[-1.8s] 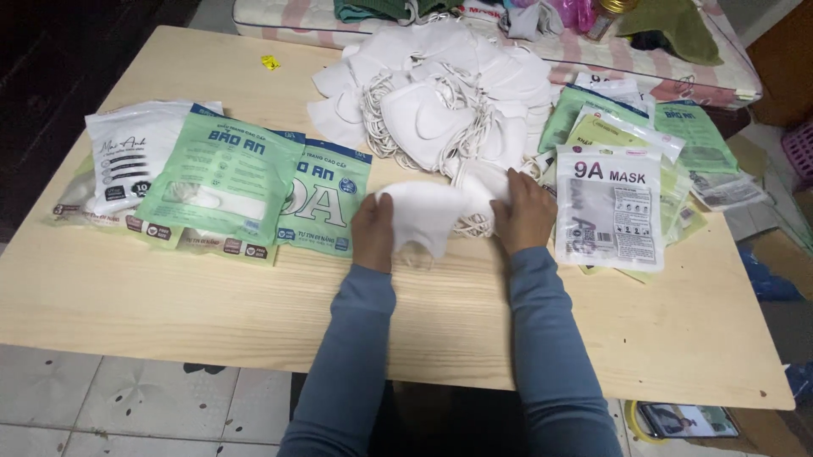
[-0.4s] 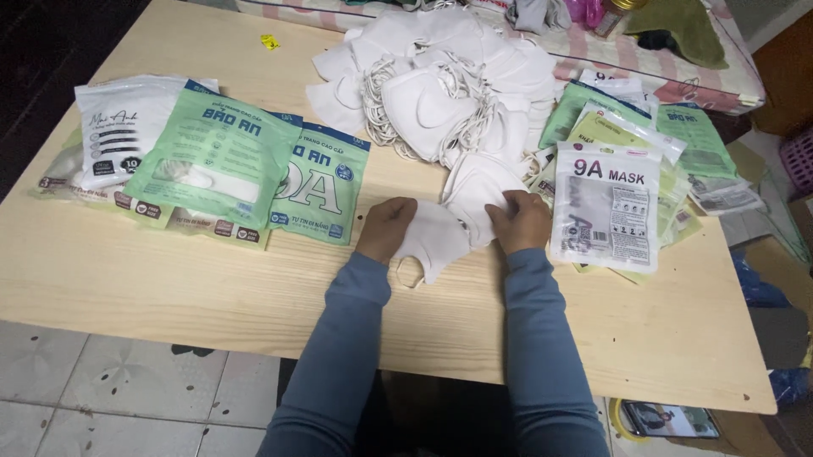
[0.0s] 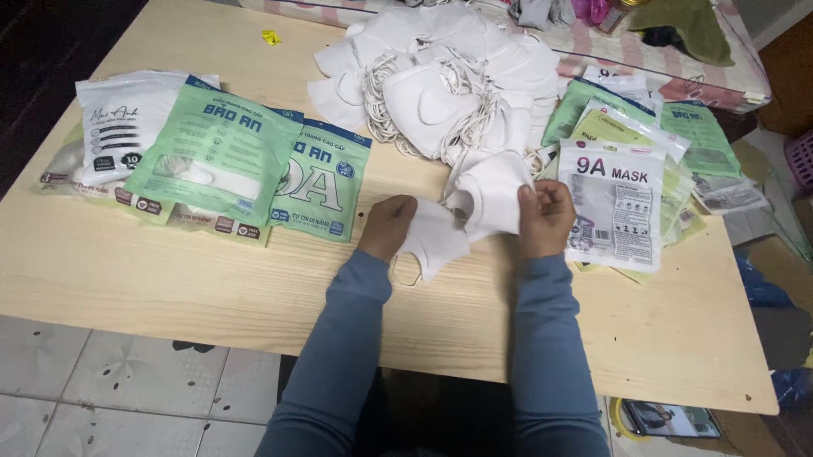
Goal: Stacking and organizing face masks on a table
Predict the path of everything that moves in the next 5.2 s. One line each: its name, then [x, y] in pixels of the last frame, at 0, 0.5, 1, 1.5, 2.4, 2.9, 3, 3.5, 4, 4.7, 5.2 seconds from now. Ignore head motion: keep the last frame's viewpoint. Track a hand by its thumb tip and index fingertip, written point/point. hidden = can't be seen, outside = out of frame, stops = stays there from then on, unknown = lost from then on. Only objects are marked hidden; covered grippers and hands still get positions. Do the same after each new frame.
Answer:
white face mask: [493, 194] [445, 236] hidden hidden hidden hidden hidden hidden hidden hidden hidden
white face mask: hidden [489, 182] [489, 182] [498, 187] [444, 238] hidden hidden hidden hidden hidden hidden
white face mask: hidden hidden hidden hidden [489, 182] [489, 182] [485, 184] [506, 176] [442, 231] hidden hidden
white face mask: hidden hidden hidden hidden hidden hidden hidden hidden [490, 182] [490, 182] [512, 185]
left hand: [415, 200]/[419, 200] [420, 203]/[428, 202] [420, 203]/[425, 203] [420, 204]/[422, 205] [426, 204]/[432, 202] [428, 207]/[428, 205] [427, 207]/[428, 206] [425, 207]/[424, 205] [412, 197]/[419, 196] [428, 211]/[428, 203] [425, 207]/[425, 200]
right hand: [520, 188]/[531, 186] [457, 220]/[466, 215] [488, 201]/[501, 189] [523, 186]/[529, 187] [455, 223]/[460, 213] [496, 200]/[512, 186] [495, 206]/[524, 180] [536, 190]/[543, 190] [467, 221]/[473, 221] [497, 205]/[534, 175] [532, 187]/[538, 190]

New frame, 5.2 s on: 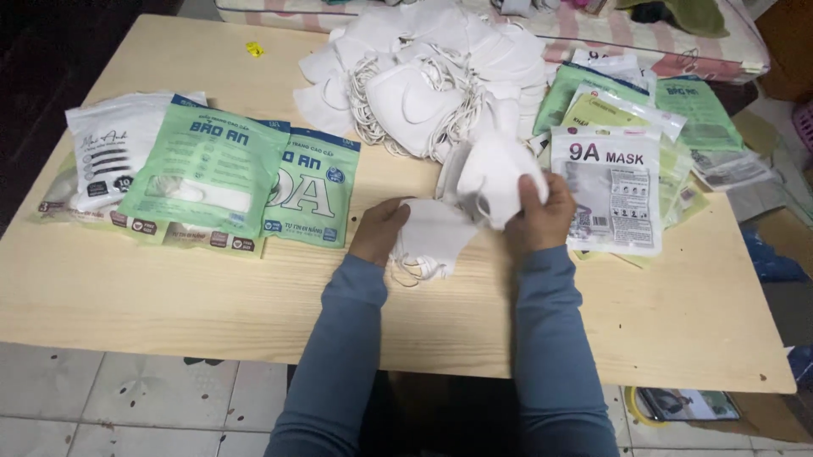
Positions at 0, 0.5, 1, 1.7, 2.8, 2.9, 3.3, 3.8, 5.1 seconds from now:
stack of white face masks: [434, 235] [434, 233] [440, 235] [444, 249] [425, 250] [426, 251] [427, 249] [434, 247] [431, 227]
white face mask: [499, 176] [436, 228] hidden hidden hidden hidden hidden hidden hidden
white face mask: hidden [481, 176] [479, 177] [448, 242] hidden hidden hidden hidden hidden
white face mask: hidden hidden hidden [482, 184] [482, 184] [482, 184] [482, 184] [482, 184] [484, 205]
left hand: [414, 205]/[415, 198] [409, 203]/[411, 197] [414, 212]/[414, 195] [429, 215]/[427, 212] [390, 228]/[392, 229] [391, 228]/[392, 230] [394, 221]/[395, 224] [410, 215]/[409, 217] [408, 191]/[414, 189]
right hand: [520, 177]/[527, 179] [457, 212]/[462, 213] [487, 200]/[521, 166] [476, 233]/[483, 231] [504, 217]/[499, 223] [505, 211]/[501, 217] [504, 202]/[510, 205] [476, 193]/[525, 162] [512, 183]/[517, 180]

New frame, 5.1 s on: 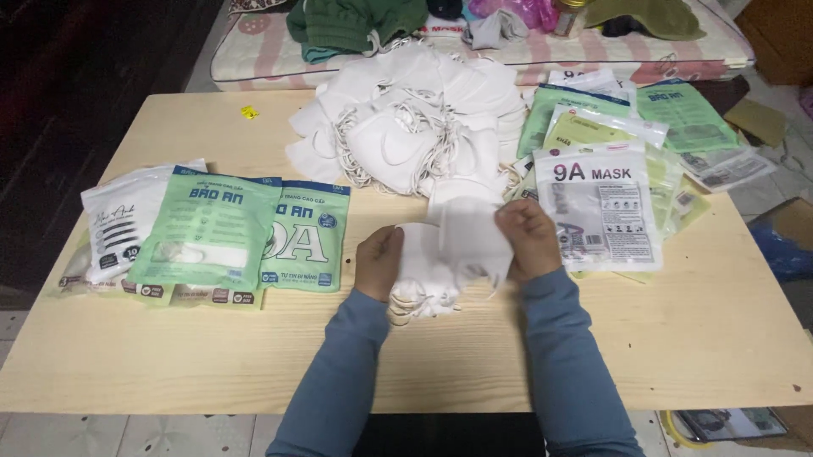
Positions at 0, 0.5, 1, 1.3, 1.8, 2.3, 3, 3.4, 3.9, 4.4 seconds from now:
white face mask: [474, 237] [435, 248] [436, 246] [459, 242] [430, 244] hidden hidden hidden hidden hidden
white face mask: hidden [462, 194] [462, 194] [462, 194] [462, 194] [481, 198] [431, 253] hidden hidden hidden
white face mask: hidden hidden hidden hidden hidden hidden [460, 199] [460, 199] [479, 205] [433, 251]
left hand: [398, 231]/[404, 228] [398, 228]/[406, 225] [402, 228]/[410, 224] [398, 226]/[406, 222] [395, 222]/[404, 217] [415, 237]/[414, 227] [406, 225]/[404, 218] [414, 238]/[414, 226] [410, 243]/[421, 234] [408, 233]/[408, 221]
right hand: [500, 212]/[505, 208] [467, 227]/[472, 225] [462, 221]/[470, 219] [490, 210]/[496, 207] [481, 208]/[493, 199] [512, 193]/[518, 193] [452, 231]/[457, 229] [472, 219]/[498, 182] [505, 199]/[513, 198] [468, 220]/[468, 219]

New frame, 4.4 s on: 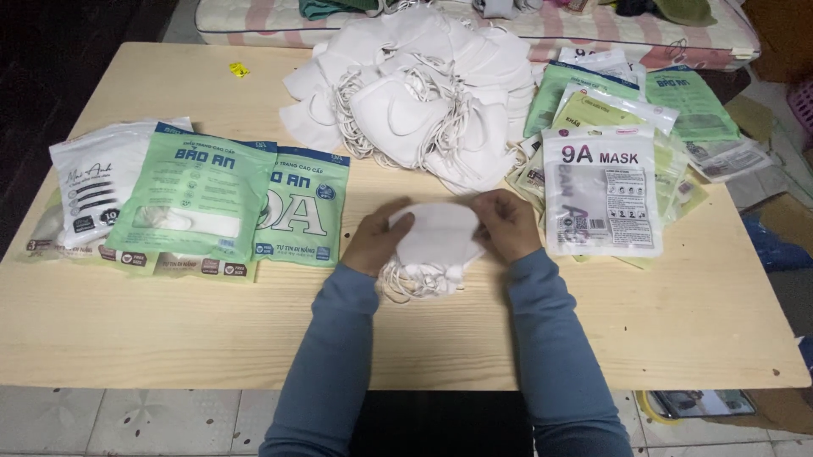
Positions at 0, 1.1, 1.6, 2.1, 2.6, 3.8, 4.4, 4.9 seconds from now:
stack of white face masks: [432, 249] [425, 238] [415, 232] [420, 245] stops
white face mask: hidden [480, 176] [477, 191] [478, 186] [477, 185] [435, 240] stops
left hand: [413, 213]/[412, 201] [396, 207]/[400, 205] [394, 202]/[400, 201] [399, 211]/[406, 209] [406, 214]/[411, 213] [403, 209]/[413, 210] [399, 209]/[408, 208] [406, 210]/[412, 208]
right hand: [474, 203]/[473, 202] [489, 190]/[504, 158] [494, 187]/[507, 177] [480, 200]/[496, 181] [482, 200]/[497, 183] [443, 218]/[446, 200] [447, 209]/[447, 200] [441, 216]/[440, 210]

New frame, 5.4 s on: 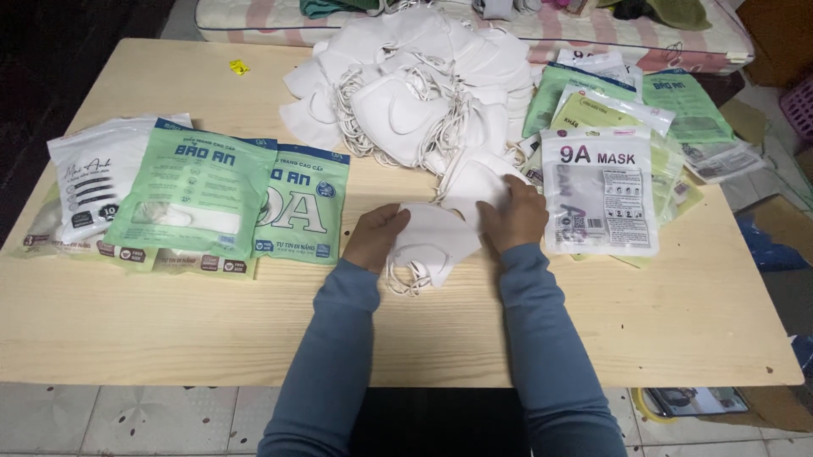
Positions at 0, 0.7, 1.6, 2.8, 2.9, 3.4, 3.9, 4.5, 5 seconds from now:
white face mask: [480, 180] [437, 236] hidden hidden hidden hidden hidden hidden hidden
white face mask: hidden [489, 177] [485, 180] [440, 234] hidden hidden hidden hidden hidden
white face mask: hidden hidden hidden [478, 182] [478, 182] [478, 182] [492, 183] [441, 228] [435, 229]
right hand: [485, 202]/[507, 178] [446, 217]/[451, 210] [515, 178]/[522, 178] [492, 194]/[511, 171] [489, 198]/[524, 159] [499, 190]/[529, 163] [526, 181]/[529, 175] [474, 209]/[478, 201] [466, 210]/[468, 205]

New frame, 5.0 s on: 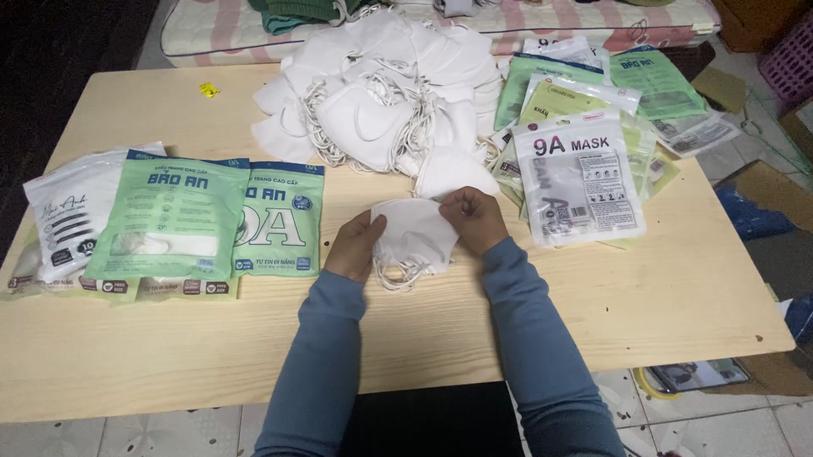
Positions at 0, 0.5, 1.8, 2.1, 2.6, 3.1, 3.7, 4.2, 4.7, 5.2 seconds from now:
white face mask: [455, 173] [455, 173] [434, 203] [417, 235] hidden hidden hidden hidden hidden hidden
white face mask: hidden hidden hidden [451, 173] [445, 179] [432, 204] [417, 233] hidden hidden hidden
white face mask: hidden hidden hidden hidden hidden hidden [447, 172] [471, 167] [413, 232] [427, 236]
left hand: [386, 215]/[390, 205] [377, 213]/[383, 206] [378, 206]/[388, 207] [390, 218]/[393, 221] [391, 219]/[388, 215] [371, 210]/[379, 203] [387, 214]/[394, 209] [387, 214]/[393, 210] [382, 214]/[391, 213] [396, 217]/[399, 217]
right hand: [443, 208]/[445, 202] [438, 206]/[440, 201] [463, 195]/[469, 189] [457, 196]/[458, 194] [473, 181]/[479, 174] [468, 186]/[469, 182] [456, 190]/[463, 181] [495, 165]/[498, 164] [430, 211]/[434, 205] [463, 171]/[476, 165]

